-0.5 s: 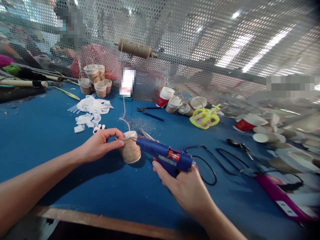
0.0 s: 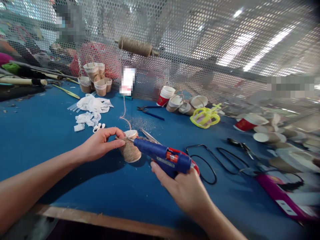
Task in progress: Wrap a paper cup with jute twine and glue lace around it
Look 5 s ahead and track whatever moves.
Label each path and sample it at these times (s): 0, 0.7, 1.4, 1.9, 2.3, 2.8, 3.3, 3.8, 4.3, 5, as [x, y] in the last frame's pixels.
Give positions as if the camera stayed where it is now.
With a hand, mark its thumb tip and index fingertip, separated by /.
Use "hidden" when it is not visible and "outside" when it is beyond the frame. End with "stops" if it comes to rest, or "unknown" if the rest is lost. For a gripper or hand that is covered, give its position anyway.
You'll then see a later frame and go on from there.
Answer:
blue hot glue gun: [165, 156] [168, 154] [171, 149] [171, 151] [171, 149] [170, 153] [164, 156] [171, 152] [169, 145] [167, 127]
right hand: [153, 162]/[152, 166] [156, 161]/[153, 159] [159, 155]/[158, 160] [159, 157]/[157, 161] [159, 155]/[158, 160] [156, 160]/[154, 158] [151, 163]/[149, 164] [158, 159]/[156, 160] [158, 152]/[158, 157] [164, 127]/[165, 129]

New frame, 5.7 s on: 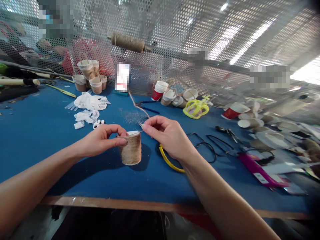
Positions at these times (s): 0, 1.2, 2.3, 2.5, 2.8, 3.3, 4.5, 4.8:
blue hot glue gun: hidden [164, 123] [164, 123] [164, 123] [164, 123] [164, 123] [163, 123] [169, 115]
strand of jute twine: [138, 107] [140, 102] [136, 105] [136, 106] [137, 106] [135, 107] [123, 109] [123, 109]
left hand: [127, 140]/[124, 142] [129, 144]/[126, 146] [133, 151]/[131, 146] [135, 149]/[131, 150] [133, 148]/[129, 151] [134, 145]/[130, 147] [127, 139]/[124, 143] [126, 135]/[123, 139]
right hand: [141, 125]/[144, 129] [145, 134]/[148, 139] [139, 139]/[143, 144] [139, 139]/[142, 145] [140, 137]/[144, 143] [137, 140]/[143, 145] [161, 125]/[162, 126] [164, 126]/[165, 124]

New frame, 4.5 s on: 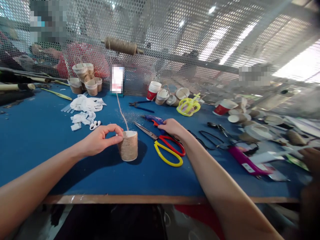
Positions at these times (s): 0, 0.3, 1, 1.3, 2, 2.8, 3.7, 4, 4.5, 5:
twine-wrapped paper cup: [129, 146] [128, 143] [126, 137] stops
blue hot glue gun: [158, 121] [163, 113] [160, 134] [158, 138] [158, 140] [161, 138] [160, 137] [161, 134] [161, 136] [158, 140]
left hand: [123, 137]/[121, 141] [122, 134]/[119, 137] [120, 130]/[119, 133] stops
right hand: [156, 124]/[158, 125] [159, 124]/[159, 122] [148, 142]/[150, 145] [148, 146]/[148, 150] [147, 145]/[146, 150] [150, 145]/[149, 146] [150, 143]/[151, 147] [153, 140]/[152, 145] [150, 142]/[150, 144] [147, 146]/[151, 152]

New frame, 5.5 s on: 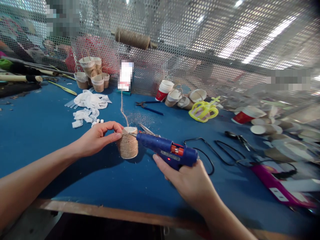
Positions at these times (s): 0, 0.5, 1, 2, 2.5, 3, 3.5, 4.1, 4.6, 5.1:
twine-wrapped paper cup: [128, 143] [128, 144] [128, 143] [127, 143] [126, 143] [125, 143] [126, 143] [127, 144] [125, 146] [125, 152]
blue hot glue gun: [170, 149] [172, 145] [170, 141] [169, 141] [169, 141] [169, 141] [166, 144] [172, 139] [169, 123] [169, 125]
left hand: [122, 134]/[120, 137] [121, 134]/[120, 137] [121, 134]/[120, 137] [119, 132]/[117, 135] [117, 131]/[115, 135] [118, 132]/[111, 136] [117, 132]/[115, 135] [119, 134]/[116, 137] [119, 136]/[116, 139] [121, 140]/[118, 145]
right hand: [154, 156]/[161, 166] [157, 150]/[163, 160] [159, 150]/[158, 156] [156, 148]/[166, 163] [157, 148]/[167, 164] [156, 148]/[168, 164] [152, 152]/[158, 155] [156, 148]/[157, 149] [164, 127]/[171, 135] [134, 120]/[136, 131]

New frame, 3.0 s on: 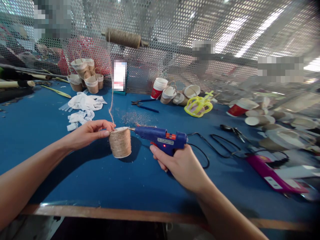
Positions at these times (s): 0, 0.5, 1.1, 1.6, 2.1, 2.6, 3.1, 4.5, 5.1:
twine-wrapped paper cup: [121, 143] [121, 142] [122, 143] [120, 145] [120, 152] [121, 151] [120, 152] [122, 158] [125, 156]
blue hot glue gun: [162, 138] [159, 141] [164, 136] [164, 121] [162, 122] [161, 125] [158, 129] stops
strand of jute twine: [111, 109] [111, 109] [111, 109] [111, 109] [111, 109] [135, 96] [139, 101] [133, 104] [132, 105]
left hand: [112, 132]/[106, 137] [112, 132]/[110, 136] [114, 134]/[111, 137] [114, 136]/[111, 139] [115, 140]/[112, 145] [116, 139]/[113, 143] [116, 139]/[117, 143] [114, 139]/[113, 144] [120, 148]/[121, 142]
right hand: [151, 145]/[162, 160] [147, 149]/[153, 152] [150, 145]/[152, 147] [159, 125]/[166, 132] [128, 119]/[131, 130] [140, 128]/[142, 131] [147, 138]/[148, 145] [138, 138]/[142, 141] [134, 139]/[138, 143]

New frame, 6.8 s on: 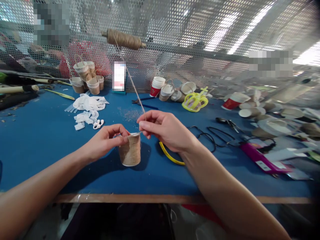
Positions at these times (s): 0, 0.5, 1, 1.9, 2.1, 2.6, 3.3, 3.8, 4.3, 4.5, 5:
twine-wrapped paper cup: [130, 149] [128, 150] [128, 150] [129, 148] [129, 148] [128, 149] [128, 149] [125, 142] [118, 127] [120, 130] [119, 127]
scissors with red and yellow handles: [165, 147] [165, 147] [165, 147] [165, 147] [165, 147] [165, 147] [165, 147] [165, 147] [164, 137] [164, 140] [174, 135]
strand of jute twine: [138, 97] [131, 106] [131, 107] [133, 106] [132, 106] [132, 107] [131, 106] [120, 95] stops
left hand: [129, 139]/[124, 141] [129, 141]/[126, 143] [131, 140]/[128, 144] [126, 125]/[126, 136] [120, 119]/[119, 127] [131, 133]/[128, 136] [127, 127]/[129, 134] [132, 143]/[124, 121] [125, 124]/[124, 120] [126, 125]/[126, 121] [122, 119]/[126, 122]
right hand: [138, 123]/[139, 123] [133, 138]/[133, 137] [132, 140]/[135, 142] [135, 137]/[135, 140] [135, 137]/[135, 140] [134, 138]/[135, 140] [135, 138]/[135, 140] [146, 122]/[144, 116] [170, 147]/[164, 135] [169, 150]/[166, 134] [175, 141]/[161, 133]

